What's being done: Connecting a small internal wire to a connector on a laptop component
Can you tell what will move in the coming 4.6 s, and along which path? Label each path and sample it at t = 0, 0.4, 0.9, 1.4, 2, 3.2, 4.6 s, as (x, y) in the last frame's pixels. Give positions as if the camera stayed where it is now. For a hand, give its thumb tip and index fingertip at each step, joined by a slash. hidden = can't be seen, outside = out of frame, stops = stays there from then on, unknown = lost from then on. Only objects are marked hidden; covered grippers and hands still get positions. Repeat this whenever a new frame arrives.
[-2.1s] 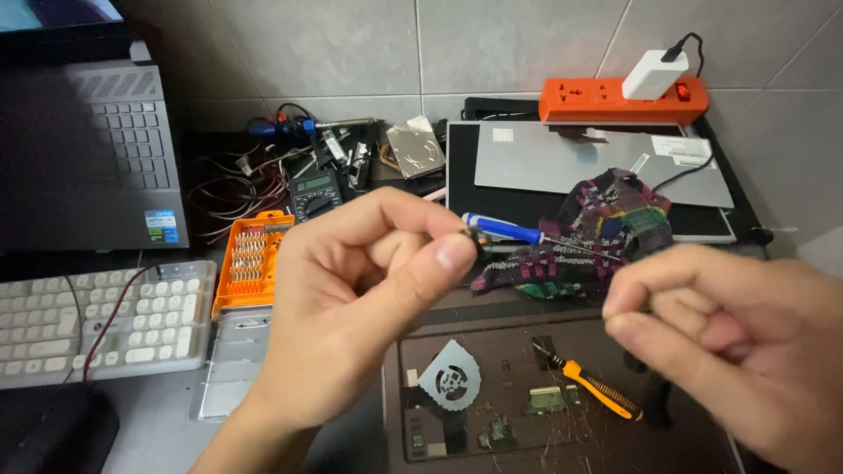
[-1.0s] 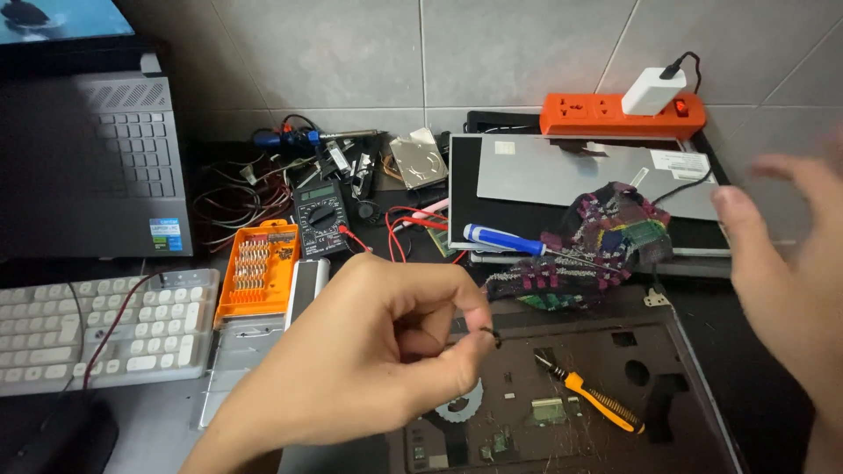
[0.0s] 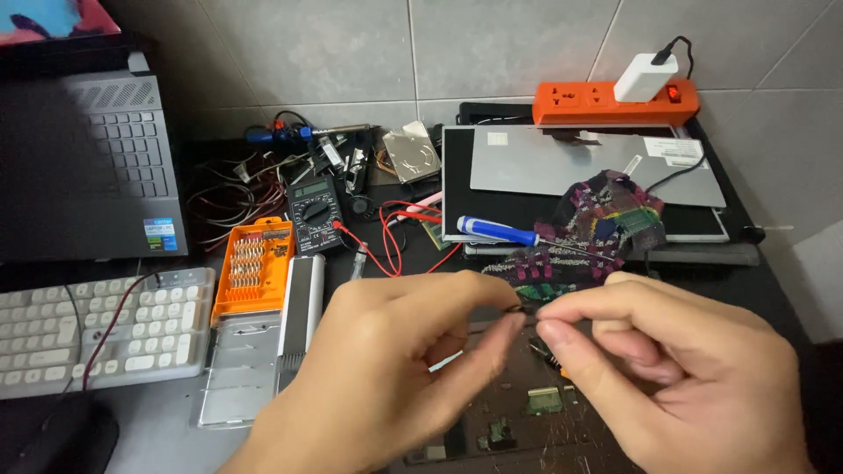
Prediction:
small black component with copper coils: (526, 311) (547, 317) (564, 327) (559, 312) (551, 318) (514, 276) (502, 258)
thin copper wire: hidden hidden hidden hidden hidden (554, 303) (566, 289)
left hand: (518, 332)/(514, 323) (532, 328)/(533, 322) (545, 338)/(554, 320) (545, 328)/(556, 298) (538, 323)/(528, 328) (505, 286)/(507, 281) (496, 269)/(497, 272)
right hand: (547, 321)/(544, 327) (566, 331)/(564, 308) (587, 341)/(577, 312) (593, 329)/(581, 306) (581, 328)/(570, 313) (599, 320)/(589, 306) (638, 315)/(630, 295)

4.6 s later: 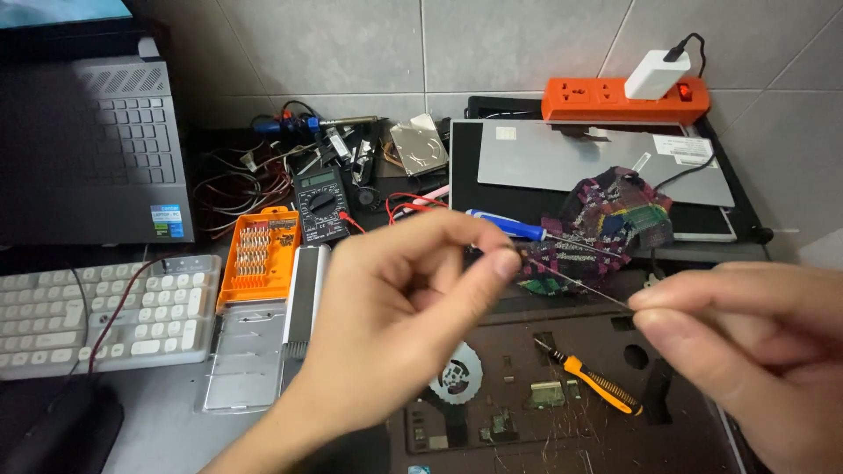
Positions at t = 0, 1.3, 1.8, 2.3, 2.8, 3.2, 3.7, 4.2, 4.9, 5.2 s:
small black component with copper coils: (515, 250) (490, 235) (502, 279) (491, 277) (478, 274) (429, 207) (508, 298) (534, 288) (545, 318) (549, 321)
thin copper wire: (577, 283) (592, 258) hidden hidden hidden hidden hidden hidden hidden hidden
left hand: (508, 261)/(509, 264) (479, 244)/(481, 250) (502, 283)/(493, 304) (502, 322)/(483, 347) (467, 273)/(463, 279) (411, 217)/(412, 229) (500, 294)/(491, 305) (528, 293)/(518, 304) (536, 321)/(524, 328) (535, 322)/(529, 327)
right hand: (648, 311)/(640, 290) (693, 282)/(685, 266) (724, 252)/(714, 245) (715, 243)/(709, 233) (735, 256)/(727, 245) (655, 296)/(649, 271) (661, 262)/(614, 209) (580, 326)/(544, 299) (571, 318)/(562, 309) (566, 333)/(567, 311)

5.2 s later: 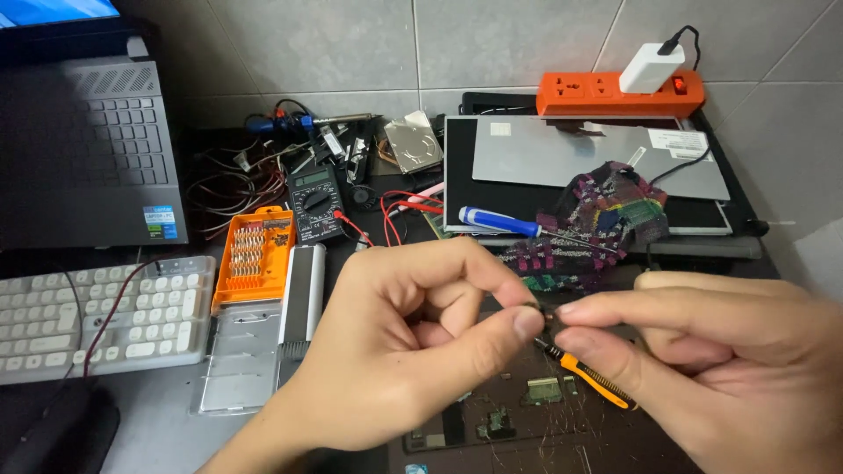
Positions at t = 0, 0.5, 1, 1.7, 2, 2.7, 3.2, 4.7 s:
small black component with copper coils: (544, 316) (543, 316) (547, 346) (532, 339) (518, 283) (506, 262) (503, 280) (543, 295)
thin copper wire: hidden (553, 336) (574, 333) (577, 321) (569, 310) (566, 301) (591, 279) hidden
left hand: (529, 318)/(523, 323) (535, 320)/(522, 328) (543, 349)/(526, 362) (531, 342)/(517, 353) (513, 289)/(504, 297) (499, 269)/(498, 272) (504, 282)/(488, 305) (534, 305)/(530, 305)
right hand: (561, 328)/(563, 306) (568, 344)/(568, 345) (604, 318)/(595, 305) (624, 314)/(613, 300) (621, 339)/(614, 321) (623, 339)/(614, 320) (651, 272)/(650, 258) (561, 320)/(550, 343)

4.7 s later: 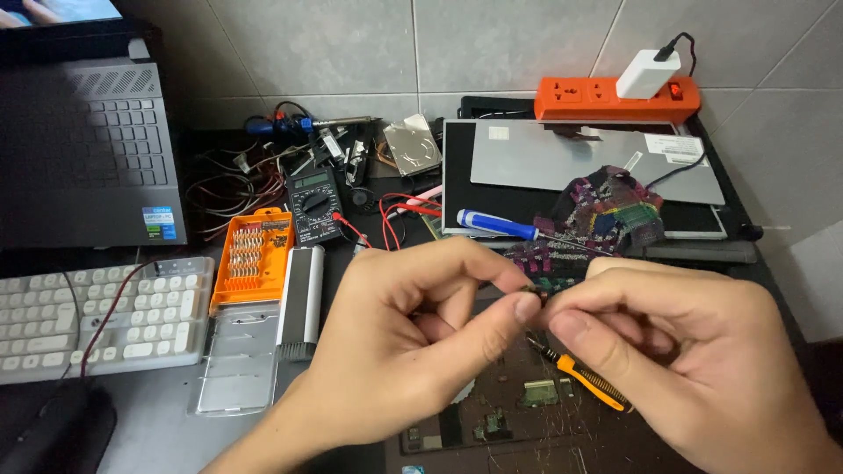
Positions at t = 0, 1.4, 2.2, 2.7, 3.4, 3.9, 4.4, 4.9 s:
small black component with copper coils: (539, 296) (548, 314) (535, 299) (541, 329) (534, 319) (510, 292) (487, 238) (520, 339)
thin copper wire: hidden hidden (553, 316) (567, 312) (575, 294) (565, 286) (554, 278) (585, 295)
left hand: (530, 307)/(526, 306) (543, 317)/(535, 324) (529, 301)/(518, 316) (534, 328)/(520, 342) (531, 320)/(509, 338) (495, 300)/(503, 289) (477, 241)/(477, 252) (513, 337)/(499, 354)
right hand: (557, 322)/(546, 344) (589, 290)/(563, 284) (573, 316)/(569, 311) (601, 294)/(592, 288) (624, 275)/(614, 265) (601, 280)/(593, 272) (620, 301)/(610, 287) (643, 252)/(637, 250)

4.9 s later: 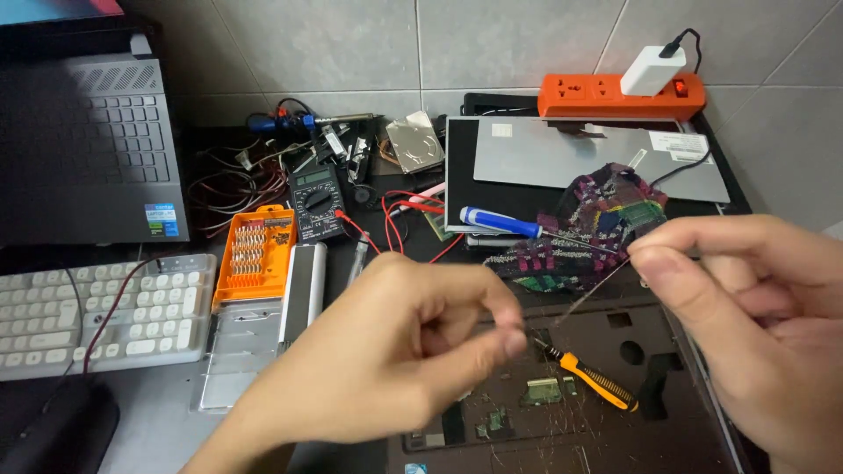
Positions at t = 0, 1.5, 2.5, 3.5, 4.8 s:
small black component with copper coils: (526, 337) (517, 345) (533, 323) stops
thin copper wire: (590, 294) (580, 276) hidden hidden (554, 317)
left hand: (518, 335)/(504, 353) (507, 342)/(491, 359) (522, 331)/(522, 337) (518, 327)/(505, 334) (522, 325)/(516, 335)
right hand: (649, 250)/(643, 248) (647, 219)/(639, 215) (531, 339)/(515, 326) (548, 317)/(550, 317) (579, 312)/(577, 315)

